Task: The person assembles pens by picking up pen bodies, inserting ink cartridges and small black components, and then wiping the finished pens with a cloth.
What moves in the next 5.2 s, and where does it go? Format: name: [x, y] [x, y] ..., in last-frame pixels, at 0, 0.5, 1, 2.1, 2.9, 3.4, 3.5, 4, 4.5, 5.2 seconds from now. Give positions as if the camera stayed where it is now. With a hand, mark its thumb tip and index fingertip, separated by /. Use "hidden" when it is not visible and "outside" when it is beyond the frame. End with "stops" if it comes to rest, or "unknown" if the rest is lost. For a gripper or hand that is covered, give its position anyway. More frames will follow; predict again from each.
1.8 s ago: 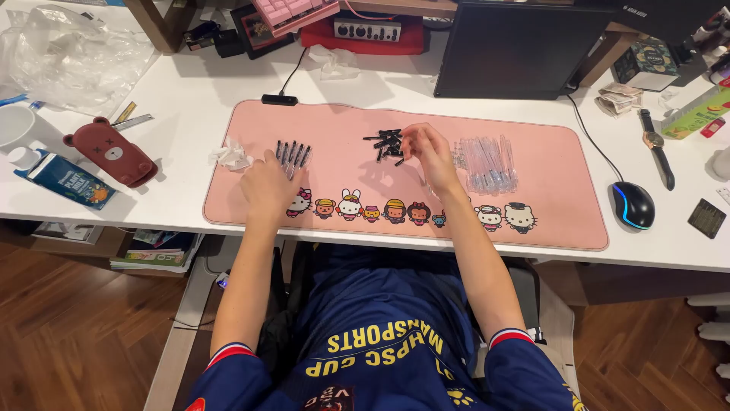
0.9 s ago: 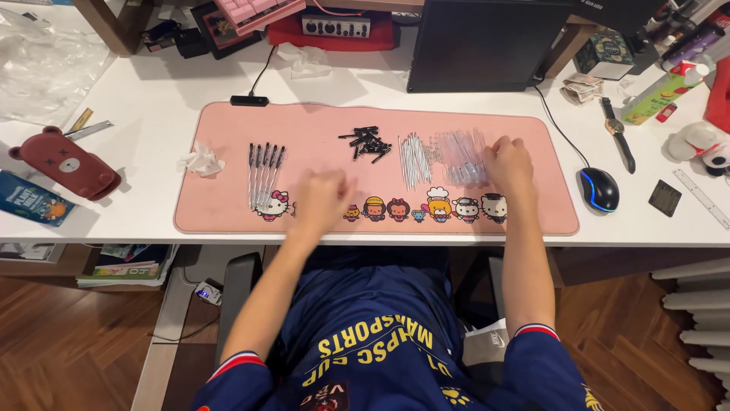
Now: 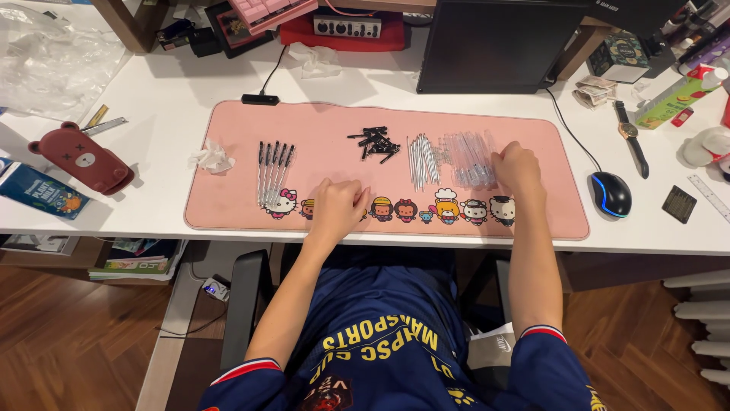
clear plastic pen barrel: [494, 148] [508, 125] [421, 121] [364, 126] [365, 128] [367, 129] [366, 128] [326, 113] [339, 115] [372, 162]
left hand: [368, 192]/[355, 205] [365, 187]/[353, 202] [382, 139]/[388, 128] [358, 123]/[361, 123] [373, 135]/[373, 128] [372, 134]/[372, 129] [372, 133]/[372, 128] [326, 111]/[329, 111] [347, 125]/[340, 111] [376, 172]/[378, 163]
right hand: [492, 156]/[504, 162] [511, 134]/[519, 140] [425, 116]/[425, 118] [398, 136]/[395, 136] [391, 143]/[381, 135] [385, 151]/[381, 136] [384, 151]/[381, 136] [428, 123]/[426, 113] [440, 117]/[435, 117] [376, 149]/[374, 147]

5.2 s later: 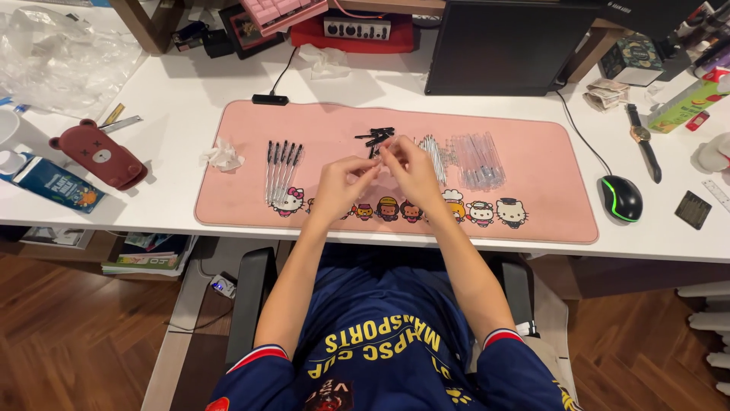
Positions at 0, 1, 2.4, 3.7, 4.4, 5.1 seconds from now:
crumpled white tissue: [222, 156] [303, 126] [367, 130] [360, 128] [399, 174] [397, 178]
clear plastic pen barrel: [378, 163] [389, 118] [371, 131] [376, 142] [401, 159] [403, 156]
left hand: [381, 173]/[383, 164] [299, 138]/[300, 110] [366, 128]/[364, 123] [361, 129]/[358, 126] [405, 174]/[406, 170] [404, 176]/[402, 180]
right hand: [381, 150]/[379, 148] [404, 130]/[406, 126] [386, 142]/[384, 150] [387, 143]/[381, 157] [405, 134]/[389, 141] [409, 136]/[399, 143]

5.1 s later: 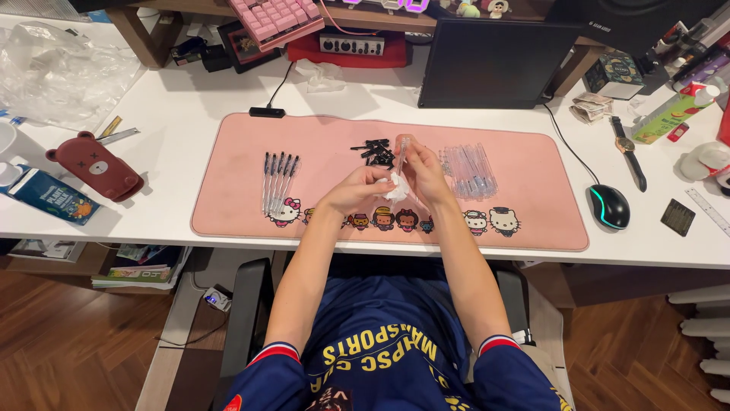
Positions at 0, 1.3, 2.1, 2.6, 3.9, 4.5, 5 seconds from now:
crumpled white tissue: [396, 188] [368, 148] [373, 151] [369, 147] [389, 196] [248, 163] [247, 163]
clear plastic pen barrel: [400, 167] [372, 149] [369, 143] [359, 131] [426, 152] [426, 152] [378, 167]
left hand: [402, 186]/[400, 190] [370, 145]/[369, 147] [380, 149]/[376, 146] [372, 144]/[369, 142] [393, 194]/[398, 194] [253, 169]/[236, 156] [355, 166]/[368, 161]
right hand: [406, 148]/[396, 154] [390, 153]/[389, 161] [385, 155]/[389, 173] [382, 156]/[385, 174] [440, 128]/[425, 135] [441, 129]/[426, 138] [394, 148]/[386, 156]

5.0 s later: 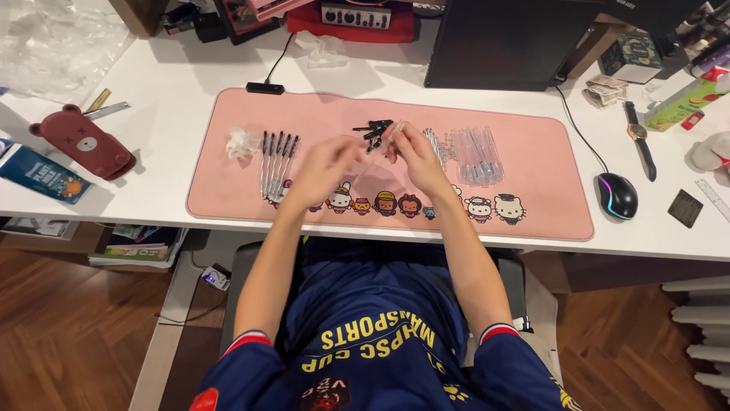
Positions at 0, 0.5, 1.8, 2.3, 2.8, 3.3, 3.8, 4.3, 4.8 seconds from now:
clear plastic pen barrel: [380, 151] [392, 153] [359, 135] [359, 134] [359, 134] [363, 133] [377, 126] [381, 137] [381, 138]
tiny metal pen spring: hidden hidden hidden hidden hidden [447, 120] [423, 113] [416, 121] [412, 125]
left hand: [356, 149]/[369, 144] [394, 153]/[401, 152] [360, 138]/[365, 135] [359, 139]/[364, 136] [359, 138]/[364, 135] [363, 135]/[369, 132] [369, 127]/[379, 125] [374, 140]/[370, 154] [372, 139]/[374, 150]
right hand: [397, 131]/[388, 139] [418, 132]/[412, 131] [450, 146]/[452, 142] [453, 143]/[453, 142] [451, 142]/[453, 143] [447, 127]/[450, 123] [426, 115]/[426, 108] [425, 122]/[421, 115] [420, 126]/[415, 120]

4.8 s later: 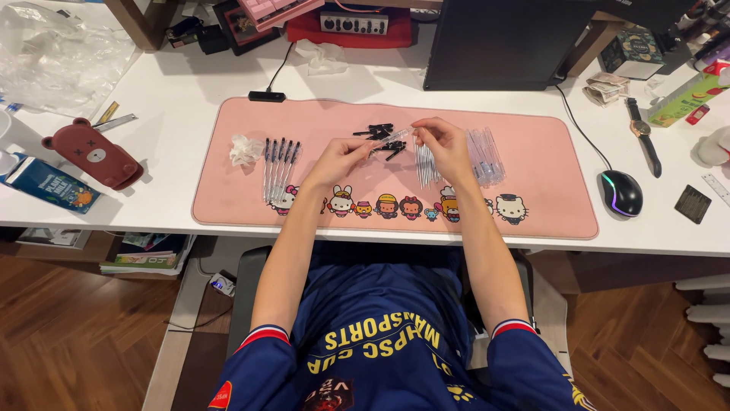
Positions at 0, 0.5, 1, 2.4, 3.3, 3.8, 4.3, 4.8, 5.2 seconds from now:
clear plastic pen barrel: [381, 143] [384, 145] [386, 142] [380, 169] [381, 160] [395, 147] [398, 149] [379, 147] [382, 140]
left hand: [372, 144]/[374, 155] [375, 146]/[382, 149] [373, 146]/[379, 149] [382, 165]/[389, 166] [384, 161]/[389, 159] [299, 126]/[297, 109] [254, 144]/[240, 140] [351, 146]/[367, 152] [382, 139]/[386, 147]
right hand: [419, 130]/[414, 124] [418, 131]/[413, 126] [419, 131]/[414, 126] [396, 141]/[389, 123] [381, 142]/[381, 117] [400, 131]/[402, 109] [400, 130]/[402, 110] [381, 135]/[380, 114] [382, 120]/[384, 99]

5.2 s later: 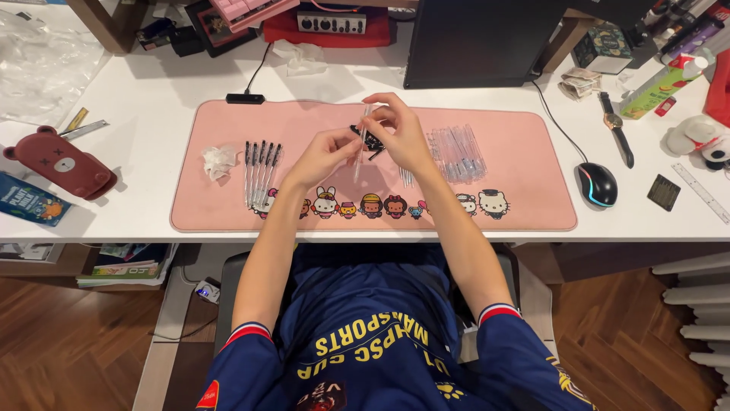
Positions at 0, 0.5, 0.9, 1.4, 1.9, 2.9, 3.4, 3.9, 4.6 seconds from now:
crumpled white tissue: [219, 161] [219, 161] [219, 161] [219, 161] [272, 148] [372, 124] [361, 127] [345, 121] [349, 122]
clear plastic pen barrel: [362, 143] [363, 161] [336, 168] [341, 176] [338, 188] stops
thin white ink refill: hidden hidden hidden hidden [410, 126] [369, 120] [363, 130] [345, 125] [354, 132]
left hand: [363, 141]/[367, 148] [368, 161]/[371, 158] [341, 179]/[329, 183] [347, 183]/[330, 185] [233, 147]/[221, 141] [364, 127]/[362, 118] [364, 131]/[363, 124] [350, 125]/[346, 123] [351, 126]/[348, 124]
right hand: [362, 121]/[364, 100] [363, 138]/[366, 117] [394, 158]/[403, 154] [402, 156]/[405, 155] [415, 143]/[420, 140] [382, 130]/[380, 131] [371, 136]/[371, 134] [370, 136]/[363, 139] [369, 139]/[362, 150]

